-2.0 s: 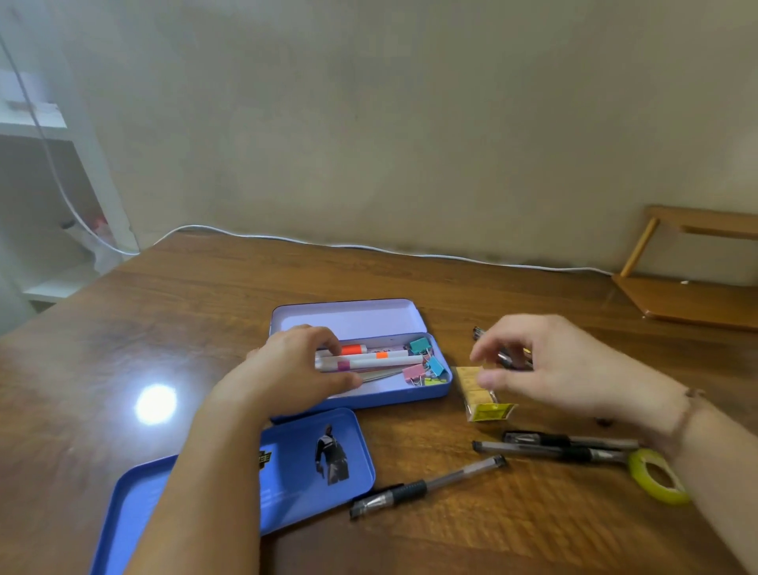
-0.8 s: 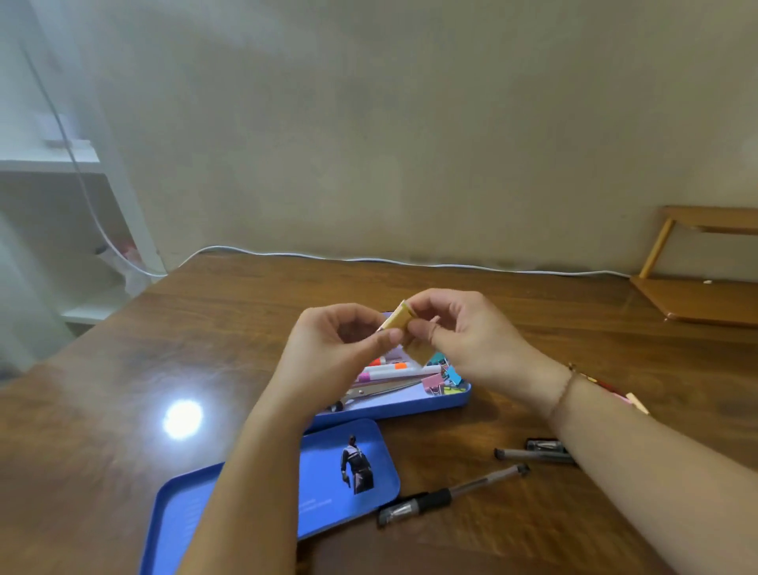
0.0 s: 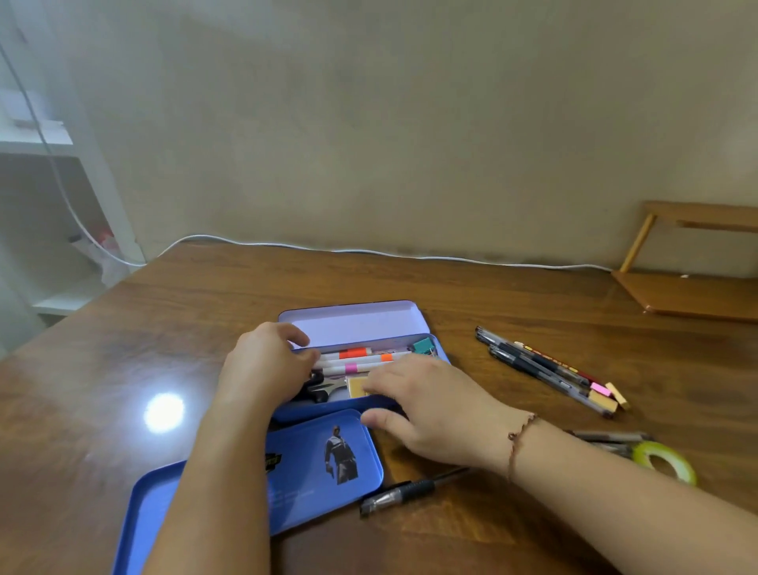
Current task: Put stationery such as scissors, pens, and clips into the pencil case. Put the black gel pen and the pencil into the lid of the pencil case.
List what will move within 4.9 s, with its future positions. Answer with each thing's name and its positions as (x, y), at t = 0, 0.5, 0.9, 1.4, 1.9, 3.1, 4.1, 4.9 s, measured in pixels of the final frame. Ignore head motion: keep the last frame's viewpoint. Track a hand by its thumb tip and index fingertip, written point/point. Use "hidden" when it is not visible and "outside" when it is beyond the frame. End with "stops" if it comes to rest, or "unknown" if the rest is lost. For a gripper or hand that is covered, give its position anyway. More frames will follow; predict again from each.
shallow blue tray lid: (272, 480) (272, 480) (272, 480) (274, 486) (313, 496) (472, 482) (464, 481) (472, 475)
yellow flat packet: (360, 387) (418, 380) stops
black gel pen: (426, 485) (426, 485) (426, 485) (426, 485) (508, 495) (611, 534) (456, 442) (463, 436)
black gel pen: (614, 449) (614, 449) (570, 463) (639, 424) (665, 530) (506, 437) (478, 440) (481, 435)
black gel pen: (606, 436) (606, 436) (606, 436) (606, 436) (606, 436) (606, 436) (606, 436) (556, 385)
left hand: (313, 344)/(306, 335) (339, 342)/(320, 327) (359, 358)/(337, 320) outside/(258, 423) outside/(302, 451) (444, 439)/(468, 433) (432, 458)/(439, 440) (444, 452)/(446, 431)
right hand: (360, 408)/(356, 377) (576, 455)/(557, 435) (521, 484)/(491, 430) (579, 418)/(585, 416) (563, 468)/(564, 462) (622, 494)/(601, 468) (487, 455)/(499, 441) (543, 414)/(546, 336)

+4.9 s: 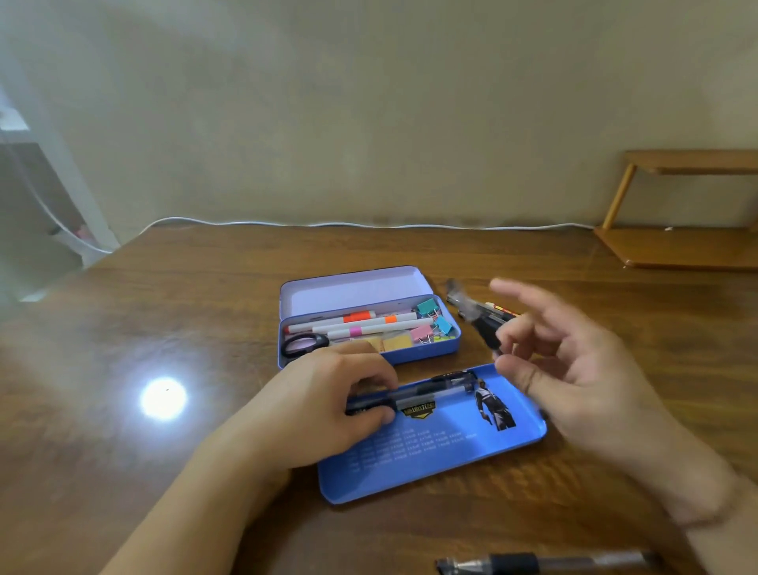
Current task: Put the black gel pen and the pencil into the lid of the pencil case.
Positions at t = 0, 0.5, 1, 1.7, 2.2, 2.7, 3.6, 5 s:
black gel pen: (420, 395) (414, 402) (407, 411) (403, 396) (412, 394) (424, 396) (397, 403) (397, 403)
black gel pen: (415, 385) (417, 388) (417, 388) (398, 388) (407, 385) (420, 389) (393, 393) (393, 393)
black gel pen: (495, 332) (474, 367) (451, 418) (412, 402) (418, 401) (429, 405) (404, 412) (404, 412)
black gel pen: (510, 331) (510, 331) (510, 331) (510, 331) (510, 331) (517, 334) (468, 401) (410, 415)
left hand: (397, 410)/(400, 390) (416, 407)/(428, 397) (375, 434)/(378, 407) (385, 428)/(383, 392) (386, 427)/(396, 400) (376, 422)/(417, 406) (392, 426)/(400, 403) (389, 431)/(388, 413)
right hand: (488, 364)/(487, 283) (473, 362)/(464, 337) (487, 420)/(484, 406) (437, 393)/(438, 372) (437, 388)/(446, 367) (537, 349)/(538, 341) (497, 399)/(488, 391) (486, 363)/(495, 359)

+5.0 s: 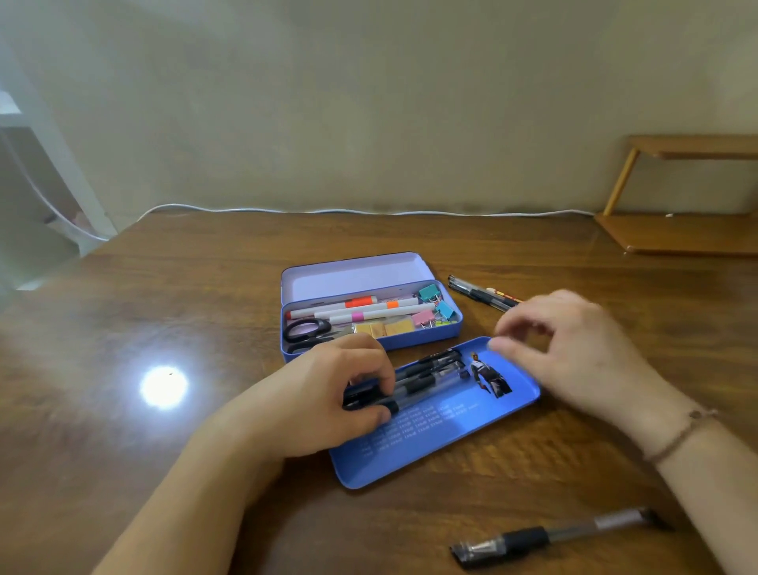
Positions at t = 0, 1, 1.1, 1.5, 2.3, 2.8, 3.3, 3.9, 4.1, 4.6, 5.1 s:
black gel pen: (486, 298) (420, 331) (409, 336) (448, 344) (424, 405) (422, 401) (423, 401) (406, 422) stops
black gel pen: (493, 295) (493, 295) (493, 295) (493, 295) (493, 295) (493, 295) (503, 301) (524, 250) (451, 351) (419, 351) (418, 425)
left hand: (393, 412)/(392, 395) (381, 311)/(385, 285) (380, 311)/(374, 295) (464, 367)/(441, 337) (414, 393)/(412, 389) (415, 411)/(405, 400) (416, 413)/(416, 388) (368, 301)/(384, 297) (374, 308)/(396, 308) (430, 364)/(429, 341) (401, 352)/(397, 344)
right hand: (488, 347)/(497, 342) (490, 331)/(487, 344) (467, 355)/(470, 360) (440, 395)/(453, 374) (462, 386)/(456, 378) (473, 359)/(474, 351) (538, 312)/(545, 305) (617, 239)/(599, 240) (529, 302)/(521, 293) (433, 392)/(452, 318) (445, 418)/(431, 400)

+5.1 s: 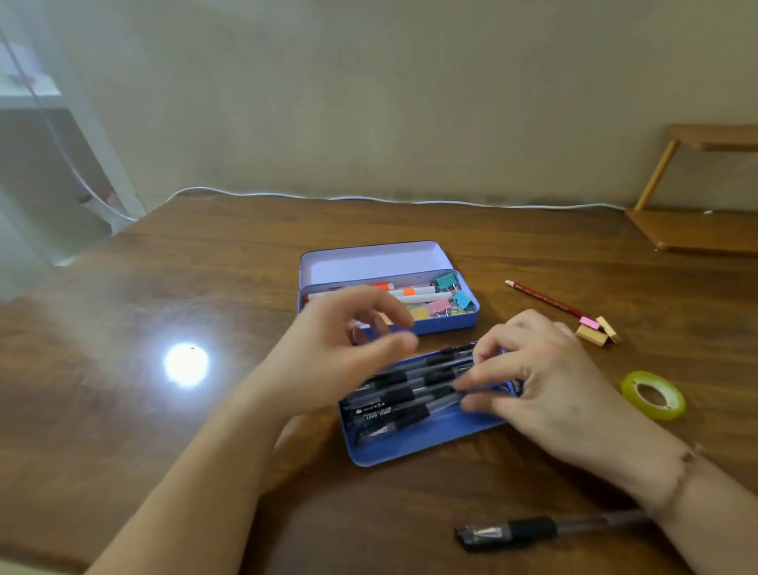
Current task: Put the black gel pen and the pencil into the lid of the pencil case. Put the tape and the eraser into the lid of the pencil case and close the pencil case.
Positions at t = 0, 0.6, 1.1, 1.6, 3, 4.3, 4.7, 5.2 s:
black gel pen: (559, 526) (525, 535) (468, 359) (500, 340) (446, 407) (440, 418) stops
black gel pen: (429, 408) (436, 407) (429, 411) (435, 428) (442, 400) (434, 410) stops
red pencil: (548, 300) (548, 300) (548, 300) (548, 300) (548, 300) (405, 435) (453, 431) (453, 431)
yellow-green tape roll: (653, 395) (653, 395) (653, 395) (653, 395) (653, 395) (653, 395) (653, 395) (637, 393)
left hand: (415, 337)/(411, 329) (426, 427)/(435, 384) (408, 324)/(419, 325) (425, 429)/(425, 374) (425, 424)/(435, 399) (405, 353)/(423, 342) (441, 455)/(459, 364) (445, 434)/(458, 368)
right hand: (456, 405)/(443, 386) (493, 571)/(452, 529) (522, 333)/(519, 336) (573, 281)/(555, 300) (468, 407)/(483, 395) (453, 465)/(431, 437) (558, 348)/(562, 296) (607, 419)/(603, 375)

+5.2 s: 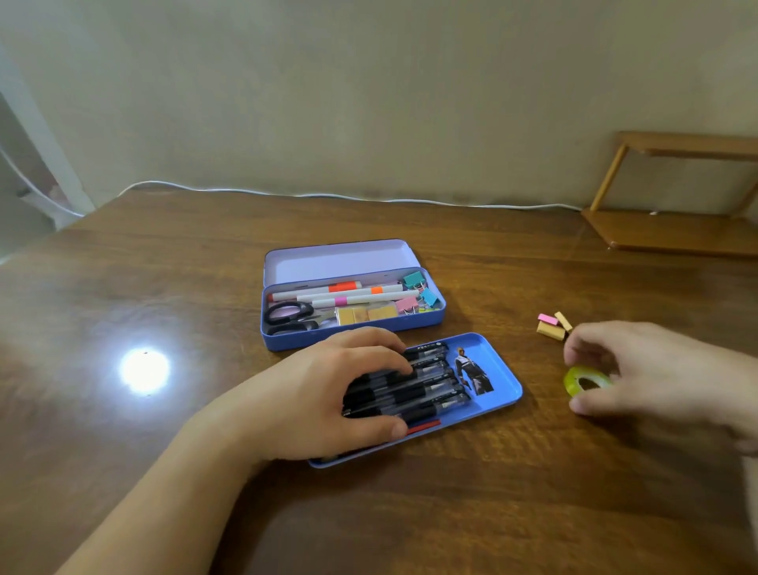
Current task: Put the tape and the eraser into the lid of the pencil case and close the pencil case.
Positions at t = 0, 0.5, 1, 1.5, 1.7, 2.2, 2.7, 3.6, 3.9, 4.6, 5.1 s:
yellow-green tape roll: (589, 383) (468, 354) stops
tan eraser: (551, 331) (551, 330) (550, 330) (487, 378) (474, 384) stops
tan eraser: (564, 321) (564, 321) (564, 321) hidden hidden hidden (550, 329) (500, 388) stops
small pink eraser: (547, 319) (547, 319) (547, 319) (547, 319) (547, 319) (547, 319) (547, 319) (547, 319) (547, 319) (501, 351) (483, 398)
left hand: (410, 431)/(424, 365) (410, 436)/(421, 363) (411, 435)/(424, 354) (402, 461)/(425, 357) (401, 460)/(425, 358) (401, 457)/(428, 362) (407, 420)/(428, 360) (406, 422)/(425, 362) (408, 431)/(427, 364) (404, 459)/(427, 365) (404, 456)/(427, 363)
right hand: (564, 409)/(560, 367) (459, 375)/(447, 327) (549, 341)/(538, 309) (495, 378)/(483, 373) (483, 391)/(472, 382) (481, 390)/(483, 392) (537, 339)/(553, 325) (501, 376)/(491, 378) (471, 395)/(487, 375) (512, 348)/(491, 350) (499, 379)/(461, 389)

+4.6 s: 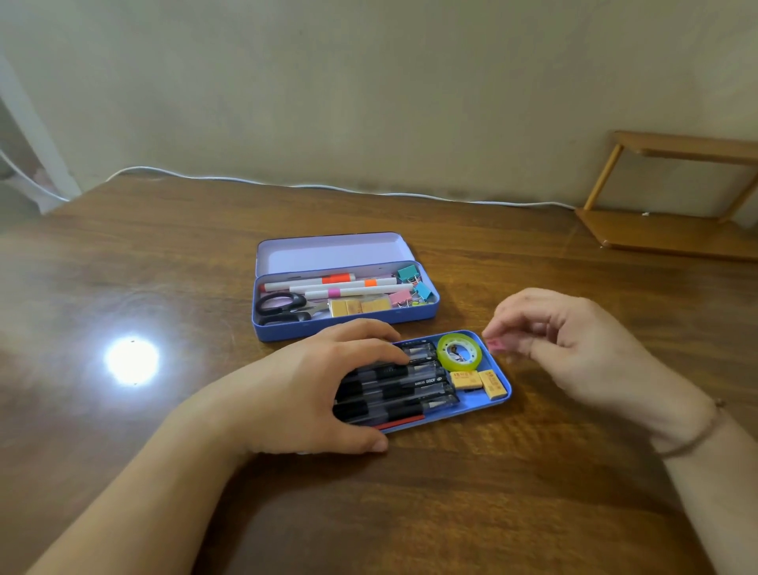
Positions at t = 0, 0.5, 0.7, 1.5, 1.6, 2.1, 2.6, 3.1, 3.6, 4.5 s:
blue hinged pencil case: (343, 285) (343, 285) (343, 285) (348, 280) (346, 282) (356, 290) (351, 308) (356, 308) (383, 309) (403, 319)
shallow blue tray lid: (403, 391) (403, 391) (403, 391) (390, 395) (395, 394) (408, 341) (369, 326) (365, 328) (385, 329) (392, 327)
small pink eraser: (495, 345) (476, 390) (470, 396) (449, 349) stops
left hand: (395, 451)/(420, 358) (395, 449)/(420, 356) (394, 447)/(420, 357) (323, 337)/(287, 239) (316, 341)/(289, 244) (324, 382)/(309, 250) (311, 375)/(318, 285) (324, 376)/(322, 291) (347, 367)/(340, 290) (371, 375)/(380, 270)
right hand: (505, 342)/(484, 344) (491, 374)/(453, 382) (468, 388)/(441, 372) (425, 441)/(411, 311) (430, 440)/(416, 303) (443, 401)/(446, 260) (394, 365)/(395, 271) (396, 358)/(396, 268) (461, 351)/(447, 270) (459, 368)/(464, 245)

